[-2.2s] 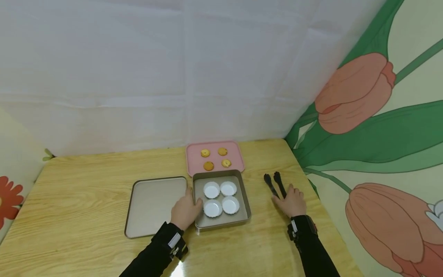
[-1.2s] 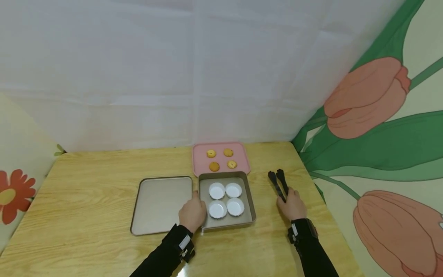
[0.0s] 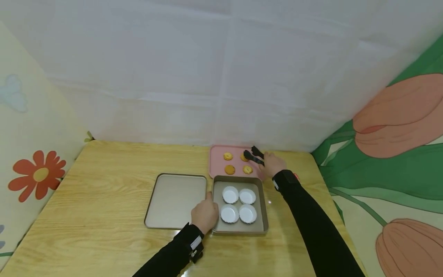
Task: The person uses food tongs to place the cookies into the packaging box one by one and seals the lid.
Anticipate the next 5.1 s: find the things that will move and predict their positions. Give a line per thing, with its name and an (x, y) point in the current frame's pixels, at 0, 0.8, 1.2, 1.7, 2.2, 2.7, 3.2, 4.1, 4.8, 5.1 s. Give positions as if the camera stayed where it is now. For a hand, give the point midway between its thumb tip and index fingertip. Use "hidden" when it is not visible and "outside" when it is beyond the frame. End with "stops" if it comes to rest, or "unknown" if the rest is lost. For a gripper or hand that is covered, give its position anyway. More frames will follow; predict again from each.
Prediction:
black-tipped food tongs: (262, 160) (255, 158) (255, 159) (254, 159) (262, 157) (270, 183) (265, 201) (264, 202) (269, 171) (263, 167)
round golden-brown cookie: (243, 158) hidden hidden hidden hidden hidden (249, 192) (246, 194) stops
right hand: (257, 160) (254, 162) (253, 163) (252, 165) (258, 162) (265, 184) (261, 203) (259, 201) (263, 171) (256, 166)

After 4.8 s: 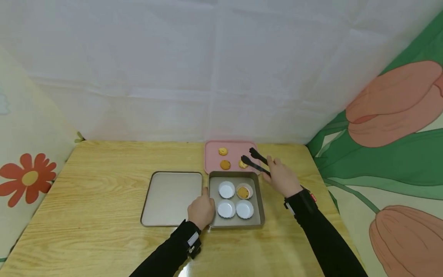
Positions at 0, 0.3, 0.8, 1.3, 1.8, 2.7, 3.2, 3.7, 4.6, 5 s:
black-tipped food tongs: (264, 165) (259, 161) (255, 164) (254, 164) (252, 163) (264, 166) (264, 205) (260, 211) stops
pale yellow swirl cookie: (243, 165) (243, 165) hidden hidden hidden (247, 157) (247, 199) (245, 206) stops
right hand: (259, 166) (252, 161) (249, 166) (249, 166) (250, 169) (259, 167) (259, 206) (254, 213) stops

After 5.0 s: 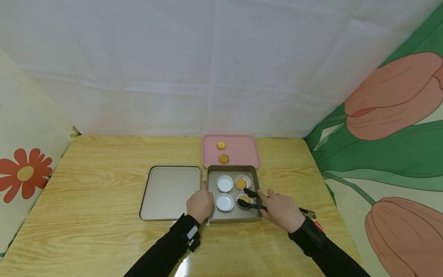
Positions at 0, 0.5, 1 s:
black-tipped food tongs: (259, 202) (258, 193) (240, 152)
right hand: (254, 203) (252, 194) (233, 152)

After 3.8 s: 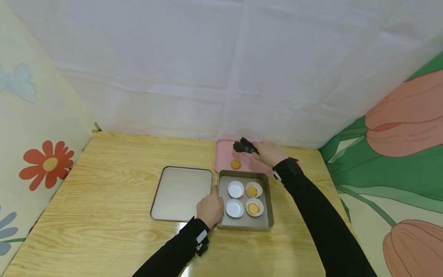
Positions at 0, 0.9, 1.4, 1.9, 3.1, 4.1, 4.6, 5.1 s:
black-tipped food tongs: (253, 149) (254, 192) (254, 192) (255, 191) (246, 163) (245, 160) (247, 160) (257, 155)
right hand: (245, 150) (247, 193) (247, 193) (248, 191) (243, 166) (240, 166) (244, 165) (250, 158)

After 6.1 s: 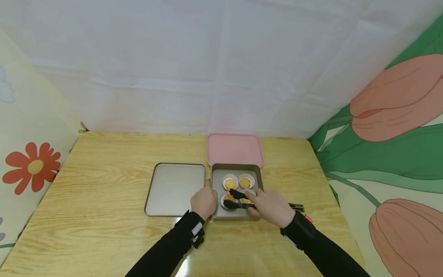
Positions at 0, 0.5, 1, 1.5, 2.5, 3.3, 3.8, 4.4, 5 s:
black-tipped food tongs: (248, 202) (249, 199) (249, 199) (248, 200) (292, 157) (311, 176) (309, 184) stops
right hand: (241, 203) (242, 201) (242, 201) (241, 201) (286, 155) (308, 179) (307, 188) stops

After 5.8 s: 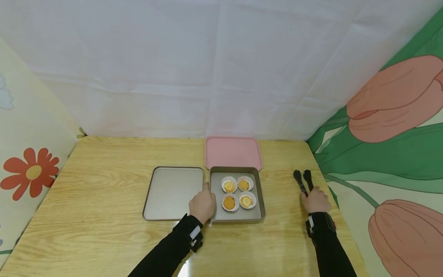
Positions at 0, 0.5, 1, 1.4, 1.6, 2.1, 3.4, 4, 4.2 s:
black-tipped food tongs: (307, 189) (313, 200) stops
square metal box lid: (174, 193) (174, 193) (174, 193) (174, 193) (174, 194) (172, 189) (237, 166) (243, 169) (243, 170)
left hand: (203, 189) (201, 188) (194, 192) (195, 196) (195, 196) (190, 189) (226, 167) (210, 166) (208, 165)
right hand: (306, 193) (290, 183) (264, 187) (256, 191) (254, 192) (249, 191) (238, 176) (261, 173) (262, 171)

